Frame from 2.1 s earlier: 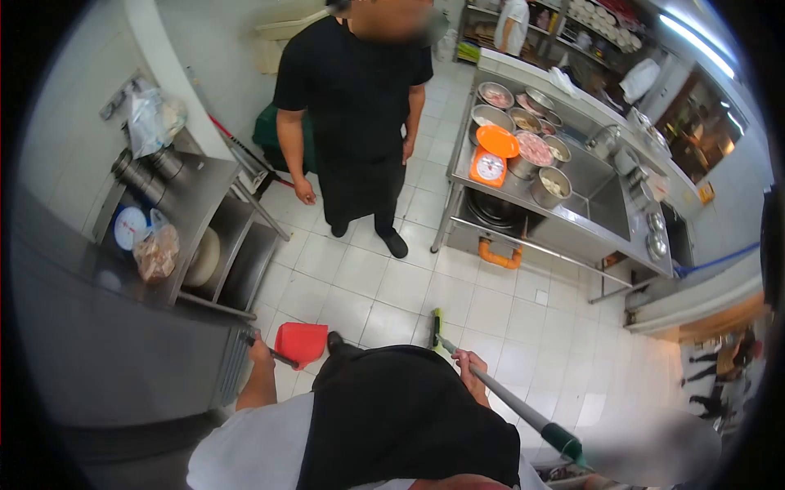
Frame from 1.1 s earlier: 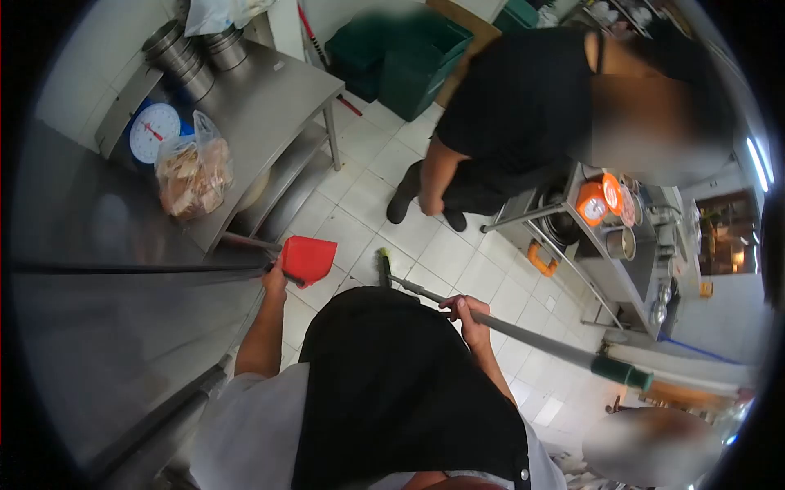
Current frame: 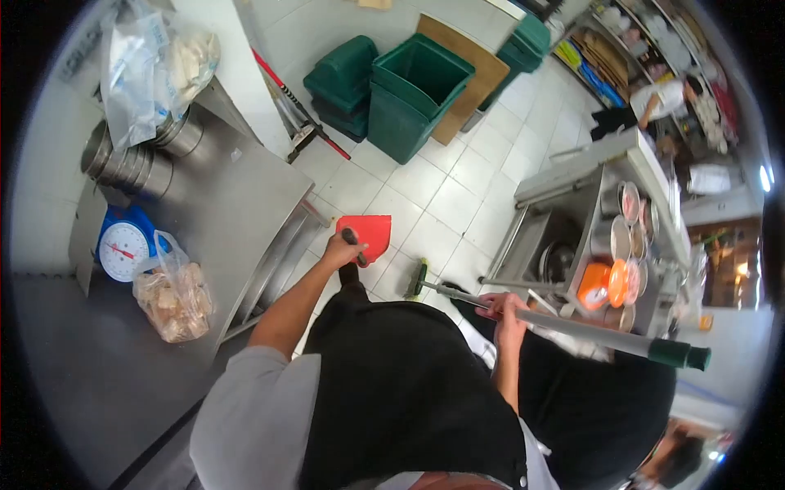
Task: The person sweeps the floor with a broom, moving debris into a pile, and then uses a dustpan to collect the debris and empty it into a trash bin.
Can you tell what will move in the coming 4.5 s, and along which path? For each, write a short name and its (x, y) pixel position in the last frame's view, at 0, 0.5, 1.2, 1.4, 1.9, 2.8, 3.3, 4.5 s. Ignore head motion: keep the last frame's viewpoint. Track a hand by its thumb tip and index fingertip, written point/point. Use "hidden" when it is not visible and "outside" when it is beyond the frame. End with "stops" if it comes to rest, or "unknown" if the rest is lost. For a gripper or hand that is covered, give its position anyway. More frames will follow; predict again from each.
red long-handled dustpan: (364, 236) (364, 165) (308, 147) (291, 157) (270, 153) (276, 160) (276, 160) hidden
green broom with gray handle: (521, 315) (555, 199) (435, 70) (410, 50) (344, 2) (272, 25) (255, 47) hidden
left hand: (366, 244)/(357, 243) (374, 173)/(368, 177) (297, 149)/(297, 153) (280, 154)/(284, 160) (274, 151)/(277, 167) (356, 209)/(366, 212) (391, 229)/(392, 215) (470, 299)/(473, 288)
right hand: (511, 295)/(492, 303) (554, 188)/(539, 202) (430, 64)/(431, 86) (408, 45)/(409, 68) outside/(348, 13) (268, 31)/(272, 34) (275, 57)/(273, 48) (318, 291)/(315, 284)

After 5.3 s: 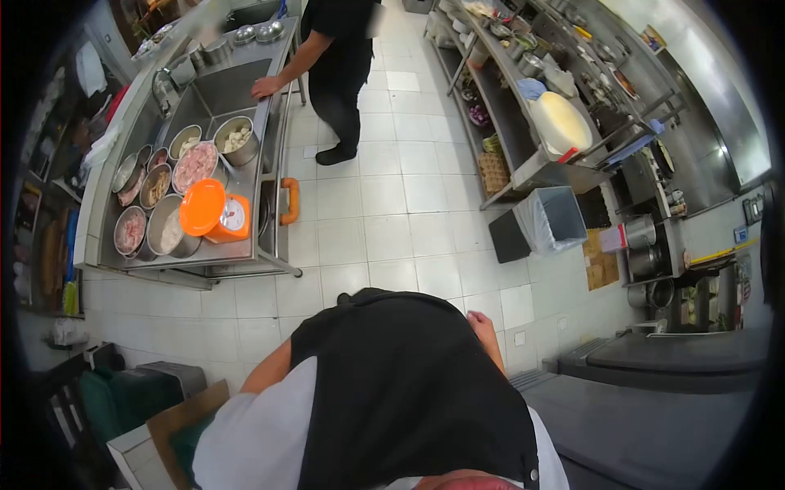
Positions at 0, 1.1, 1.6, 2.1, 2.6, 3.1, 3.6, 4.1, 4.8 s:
left hand: (329, 340)/(315, 334) (308, 218)/(272, 232) (336, 250)/(304, 244) (326, 257)/(299, 243) (417, 228)/(394, 200) (458, 309)/(450, 269) (339, 204)/(323, 206) (361, 145)/(350, 141) (385, 163)/(384, 168)
right hand: (469, 317)/(468, 315) (460, 176)/(479, 163) (451, 319)/(476, 317) (445, 370)/(472, 372) (528, 377)/(551, 388) (499, 443)/(513, 463) (475, 258)/(505, 255) (462, 153)/(478, 139) (474, 112)/(475, 116)

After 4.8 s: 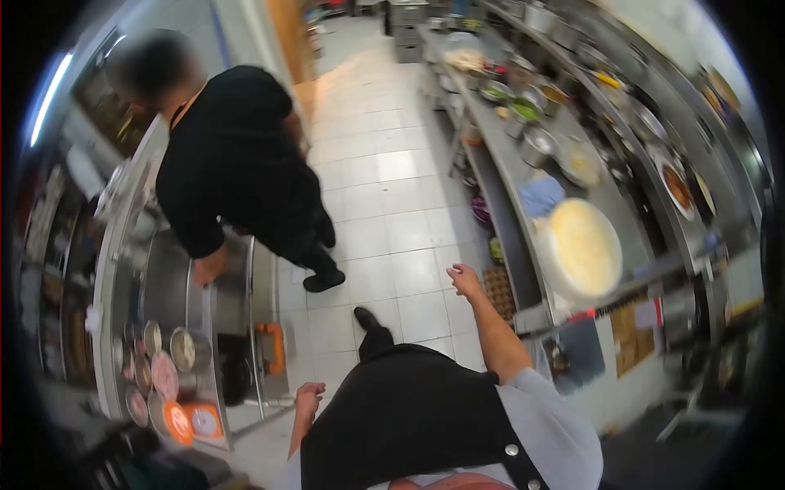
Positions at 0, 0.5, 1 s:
left hand: (320, 390)/(322, 392) (321, 342)/(321, 349) (352, 236)/(349, 243)
right hand: (447, 274)/(453, 271) (489, 292)/(495, 289) (471, 219)/(475, 223)

